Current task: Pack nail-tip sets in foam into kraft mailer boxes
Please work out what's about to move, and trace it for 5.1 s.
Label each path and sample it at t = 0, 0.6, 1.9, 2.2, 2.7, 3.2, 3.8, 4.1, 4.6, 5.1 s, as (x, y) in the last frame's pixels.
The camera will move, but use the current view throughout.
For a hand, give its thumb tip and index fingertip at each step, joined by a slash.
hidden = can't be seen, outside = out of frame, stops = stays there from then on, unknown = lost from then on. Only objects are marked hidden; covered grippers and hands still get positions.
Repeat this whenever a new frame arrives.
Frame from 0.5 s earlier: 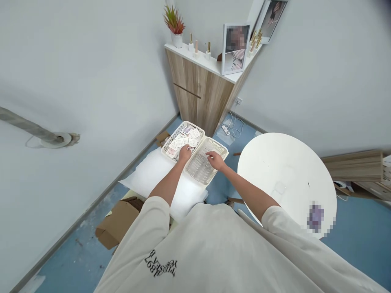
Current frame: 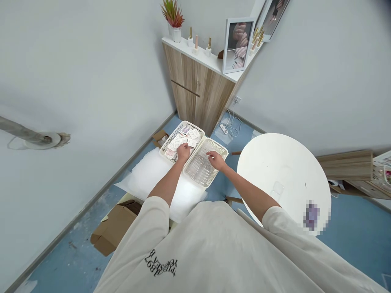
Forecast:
card of dark nail tips: (190, 144) (204, 145) (289, 200) (285, 199) (286, 203) (282, 200) (280, 198) (279, 197) (279, 197) (278, 194)
left hand: (189, 148)/(189, 144) (198, 147)/(198, 146) (284, 199)/(283, 200) (277, 195)/(277, 195) (276, 198)/(276, 198) (271, 199)/(272, 194) (272, 197)/(271, 191) (274, 189)/(273, 183) (276, 190)/(275, 182) (274, 194)/(276, 191)
right hand: (210, 157)/(206, 154) (212, 157)/(211, 149) (289, 199)/(283, 197) (290, 202)/(287, 198) (289, 206)/(287, 208) (284, 205)/(280, 205) (284, 202)/(279, 198) (286, 197)/(283, 191) (291, 192)/(285, 189) (289, 197)/(283, 193)

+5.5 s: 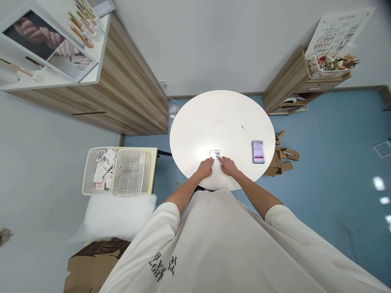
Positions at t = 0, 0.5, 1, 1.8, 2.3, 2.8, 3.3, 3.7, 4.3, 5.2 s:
clear plastic nail case: (215, 155) (214, 155) (200, 155) (192, 154) stops
card of dark nail tips: (216, 155) (215, 155) (201, 155) (193, 153) stops
left hand: (213, 168)/(216, 161) (212, 172)/(216, 162) (195, 168)/(200, 159) (186, 170)/(191, 163) (192, 191)/(194, 181) (170, 211)/(170, 201) (143, 224)/(144, 214) (145, 223)/(147, 213) (139, 223)/(142, 213) (145, 232)/(150, 224)
right hand: (222, 166)/(219, 158) (221, 168)/(217, 159) (207, 167)/(204, 159) (202, 170)/(202, 163) (206, 186)/(203, 178) (186, 200)/(182, 192) (157, 216)/(155, 208) (156, 216)/(155, 209) (156, 216)/(155, 211) (149, 206)/(152, 201)

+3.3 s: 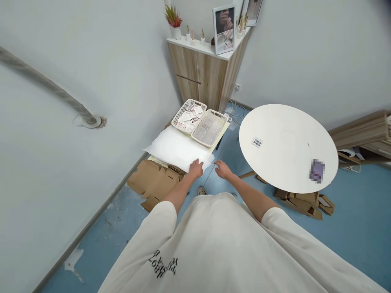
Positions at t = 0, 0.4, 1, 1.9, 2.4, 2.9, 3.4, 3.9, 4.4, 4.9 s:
white foam sheet: (178, 150) (178, 149) (180, 150) (186, 152) (233, 158) (265, 154) (269, 153) (269, 153) (278, 153) (277, 152)
left hand: (201, 169)/(203, 164) (202, 169)/(204, 164) (199, 166)/(203, 162) (215, 170)/(219, 167) (239, 169)/(241, 164) (264, 167)/(264, 161) (270, 171)/(270, 165) (268, 169)/(270, 165) (272, 166)/(274, 163) (268, 162)/(271, 160)
right hand: (217, 168)/(214, 163) (215, 169)/(213, 165) (214, 169)/(211, 166) (218, 157)/(221, 155) (254, 158)/(251, 152) (283, 158)/(284, 153) (286, 166)/(284, 161) (282, 169)/(277, 164) (282, 166)/(279, 166) (281, 165)/(278, 162)

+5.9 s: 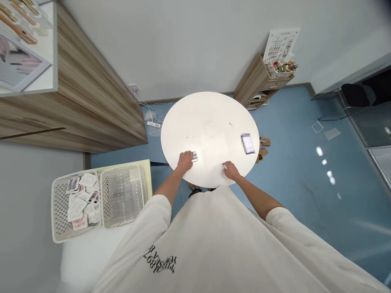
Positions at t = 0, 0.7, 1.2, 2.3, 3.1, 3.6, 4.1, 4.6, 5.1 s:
clear plastic nail case: (193, 156) (217, 152) (217, 152) (218, 151) (219, 153) (220, 158) (218, 161) (216, 153) (215, 152)
card of dark nail tips: (194, 156) (218, 152) (218, 152) (218, 151) hidden hidden hidden hidden hidden
white foam sheet: (213, 155) (216, 146) (217, 145) (217, 147) (217, 148) (218, 153) (215, 153) stops
left hand: (190, 161)/(193, 155) (216, 158)/(218, 152) (217, 158)/(219, 151) (216, 155)/(216, 155) (216, 159)/(219, 152) (219, 163)/(218, 157) (219, 163)/(218, 159) (213, 155)/(214, 149) (213, 158)/(213, 148)
right hand: (225, 169)/(223, 164) (228, 165)/(224, 162) (228, 165)/(224, 163) (226, 155)/(225, 154) (226, 150)/(224, 150) (226, 161)/(220, 158) (223, 161)/(220, 160) (219, 150)/(216, 151) (218, 150)/(216, 147)

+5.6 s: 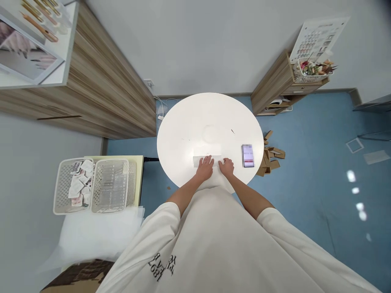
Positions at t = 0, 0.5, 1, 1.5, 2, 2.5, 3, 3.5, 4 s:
left hand: (210, 170)/(215, 159) (208, 173)/(213, 163) (206, 170)/(212, 161) (198, 168)/(201, 161) (198, 161)/(193, 159) (201, 161)/(199, 160) (208, 162)/(208, 159) (206, 164)/(208, 159) (205, 168)/(210, 160)
right hand: (220, 162)/(223, 160) (218, 161)/(221, 161) (215, 163)/(216, 159) (211, 164)/(209, 157) (210, 164)/(209, 157) (212, 167)/(208, 157) (212, 167)/(210, 157) (213, 168)/(210, 161) (215, 173)/(209, 164)

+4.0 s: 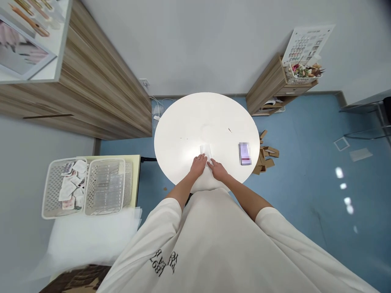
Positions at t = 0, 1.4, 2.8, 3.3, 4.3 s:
clear plastic nail case: (207, 160) (202, 157) (170, 155) stops
white foam sheet: (206, 155) (202, 157) (170, 155) stops
left hand: (204, 167)/(208, 159) (202, 175)/(205, 164) (167, 171)/(171, 158) (167, 168)/(171, 158) (179, 220)/(179, 209)
right hand: (214, 171)/(208, 163) (205, 154)/(203, 154) (178, 166)/(174, 156) (182, 169)/(180, 160) (194, 207)/(188, 202)

